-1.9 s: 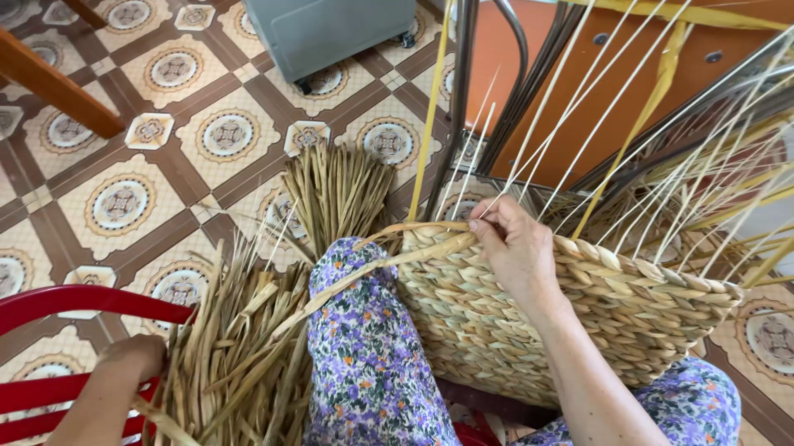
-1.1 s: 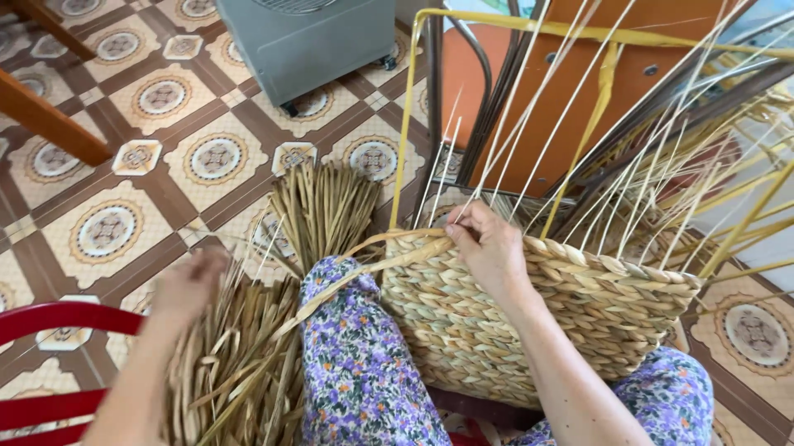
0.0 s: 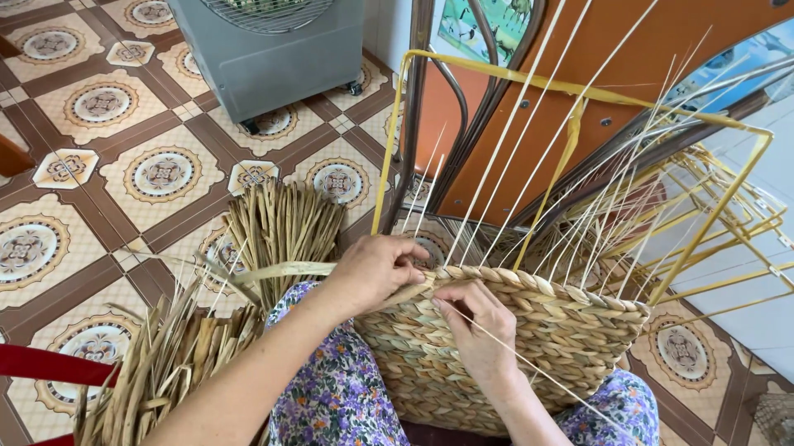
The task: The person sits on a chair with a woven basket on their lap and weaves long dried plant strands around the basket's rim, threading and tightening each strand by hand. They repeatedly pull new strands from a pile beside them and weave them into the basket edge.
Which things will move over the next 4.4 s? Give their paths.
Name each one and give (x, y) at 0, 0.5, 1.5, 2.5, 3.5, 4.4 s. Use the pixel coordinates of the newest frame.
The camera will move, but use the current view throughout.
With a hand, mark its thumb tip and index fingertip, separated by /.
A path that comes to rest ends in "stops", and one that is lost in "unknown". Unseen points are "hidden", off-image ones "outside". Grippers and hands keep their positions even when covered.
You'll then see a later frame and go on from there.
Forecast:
tan dried plant strand: (399, 296) (418, 263) (457, 194) (306, 230) (220, 343) (207, 231)
greenish dried plant strand: (285, 269) (285, 287) (270, 317) (258, 326) (289, 237) (349, 267)
left hand: (423, 279)/(423, 264) (407, 334)/(412, 263) (419, 267)/(424, 267) (373, 277)/(361, 270) (396, 279)/(407, 274) (343, 262)/(343, 255)
right hand: (437, 302)/(442, 297) (430, 244)/(433, 246) (433, 255)/(426, 251) (434, 243)/(425, 241) (404, 257)/(401, 251) (373, 260)/(376, 260)

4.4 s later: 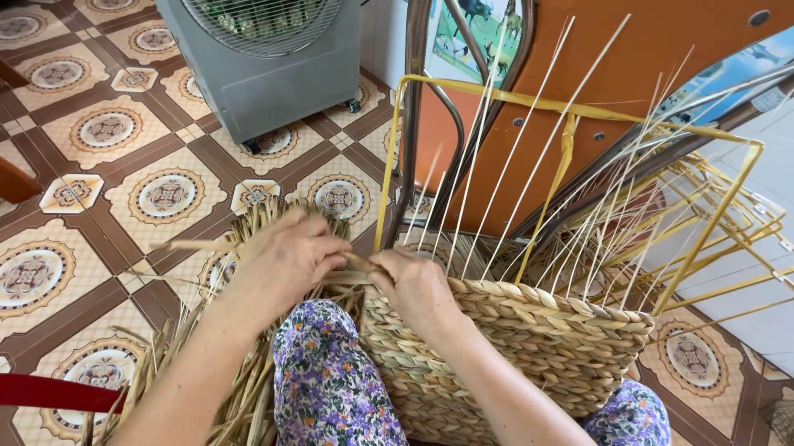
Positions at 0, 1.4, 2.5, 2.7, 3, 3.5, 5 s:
tan dried plant strand: (205, 245) (306, 229) (257, 266) (256, 267) (298, 263) (441, 266) (440, 258)
greenish dried plant strand: (347, 278) (318, 324) (391, 247) (401, 227) (415, 235) (373, 354) (392, 287)
left hand: (341, 273)/(340, 265) (378, 350)/(360, 330) (370, 257)/(384, 255) (362, 273)/(378, 258) (360, 275)/(361, 251) (383, 271)/(387, 259) (387, 260)/(387, 251)
right hand: (371, 270)/(374, 270) (357, 255)/(364, 264) (398, 263)/(413, 229) (389, 262)/(414, 222) (387, 294)/(387, 283) (409, 361)/(381, 357) (404, 316)/(399, 301)

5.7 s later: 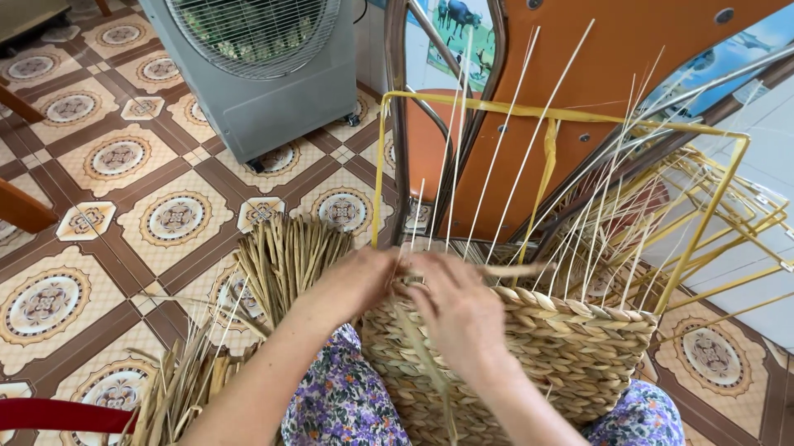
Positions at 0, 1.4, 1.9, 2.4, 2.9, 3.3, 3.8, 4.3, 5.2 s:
tan dried plant strand: (496, 270) hidden (432, 305) (436, 306) (438, 304) (455, 287) (425, 230) (452, 292) (449, 297)
greenish dried plant strand: (428, 359) (546, 368) (453, 300) (456, 301) (459, 303) (450, 304) (436, 306) (470, 359) (535, 245)
left hand: (392, 285)/(390, 273) (404, 269)/(407, 277) (408, 264)/(414, 272) (369, 281)/(383, 275) (399, 282)/(396, 255) (420, 287)/(431, 268) (411, 267)/(415, 268) (427, 273)/(433, 274) (433, 273)/(427, 273)
right hand: (401, 291)/(408, 270) (408, 296)/(401, 287) (472, 318)/(475, 257) (479, 311)/(484, 267) (476, 327)/(486, 315) (489, 299)/(485, 283) (441, 271)/(438, 267) (478, 302)/(491, 295) (448, 286)/(440, 277)

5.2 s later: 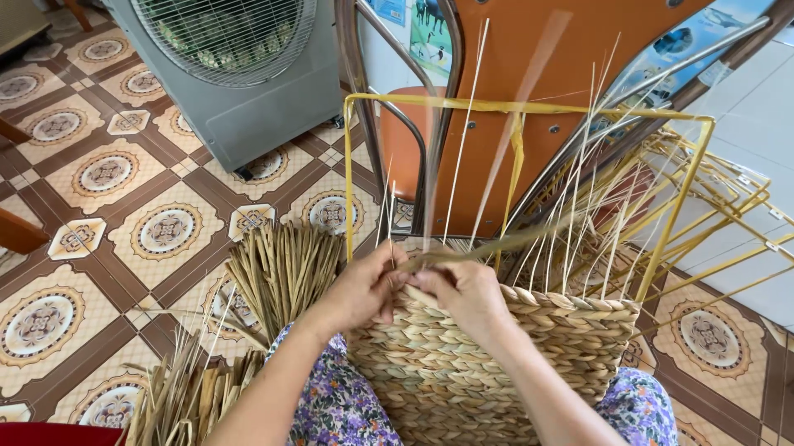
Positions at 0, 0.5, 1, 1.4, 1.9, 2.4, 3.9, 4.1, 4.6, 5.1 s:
tan dried plant strand: (424, 297) (445, 324) (432, 327) (458, 258) (460, 281) (465, 293) (474, 290) stops
greenish dried plant strand: (509, 240) (466, 294) (493, 362) (493, 362) (493, 362) (493, 362) (450, 322) (450, 323) (479, 347) (479, 347)
pale dried plant strand: hidden hidden hidden hidden hidden hidden hidden outside (385, 304) outside
left hand: (407, 274)/(402, 275) (427, 290)/(437, 275) (418, 271)/(414, 256) (431, 281)/(429, 280) (434, 276)/(438, 269) (408, 271)/(410, 255) (226, 386)/(212, 383) (213, 375)/(200, 379) (380, 312)/(375, 303) (239, 415)/(216, 406)
right hand: (423, 287)/(416, 278) (473, 302)/(486, 288) (455, 348)/(437, 332) (456, 284)/(441, 260) (469, 292)/(480, 267) (492, 307)/(504, 303) (483, 354)/(488, 344) (483, 355)/(487, 344) (465, 356)/(470, 319) (603, 352)/(581, 363)

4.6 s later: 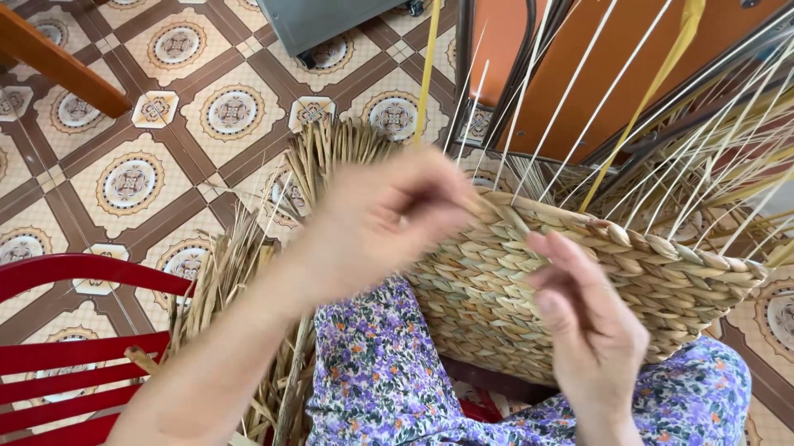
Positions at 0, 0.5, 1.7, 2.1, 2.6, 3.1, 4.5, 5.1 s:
pale dried plant strand: (478, 208) (610, 393) (521, 329) (602, 336) (685, 340) (671, 313) (365, 342) (399, 260)
long yellowish dried plant strand: hidden hidden (540, 260) (597, 274) (623, 283) (515, 279) (678, 230) (692, 286)
left hand: (471, 217)/(467, 206) (298, 303)/(278, 291) (415, 297)/(425, 286) (372, 272)/(378, 262) (402, 249)/(403, 236) (643, 359)/(641, 321) (406, 257)/(390, 229) (507, 218)/(499, 212)
right hand: (549, 285)/(563, 246) (725, 310)/(693, 316) (663, 242)/(658, 232) outside outside (719, 312)/(716, 292) (697, 245)/(693, 236) (543, 214)/(548, 205)

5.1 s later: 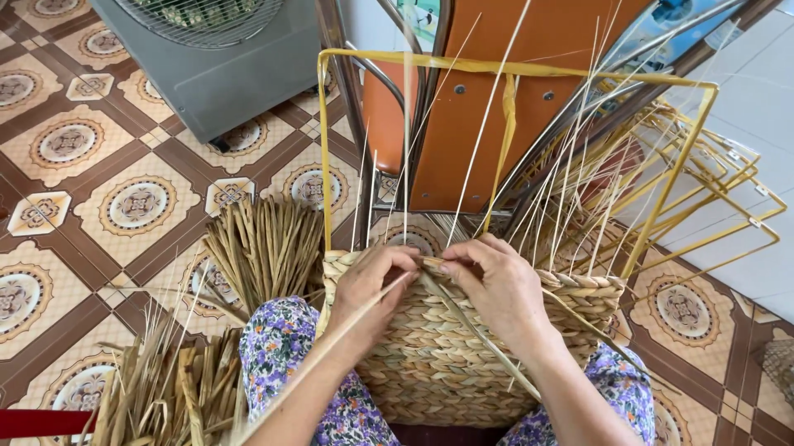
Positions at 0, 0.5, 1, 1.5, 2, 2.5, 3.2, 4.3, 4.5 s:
greenish dried plant strand: (478, 332) (436, 291) (504, 238) (582, 253) (500, 301) (500, 336) (500, 376) (476, 307) (480, 292)
long yellowish dried plant strand: (571, 312) (564, 320) (578, 352) (512, 367) (498, 340) (622, 358) (564, 304) (613, 315) (626, 329)
left hand: (418, 273)/(410, 269) (426, 251)/(415, 244) (430, 266)/(429, 262) (441, 263)/(439, 266) (436, 264)/(440, 251) (471, 273)/(465, 276) (461, 258)/(463, 262) (472, 274)/(471, 256) (463, 252)/(466, 252)
right hand: (447, 265)/(452, 256) (437, 295)/(457, 281) (464, 265)/(465, 247) (502, 278)/(506, 239) (511, 302)/(519, 285) (498, 280)/(484, 263) (503, 282)/(492, 286) (505, 320)/(513, 308) (492, 321)/(492, 307)

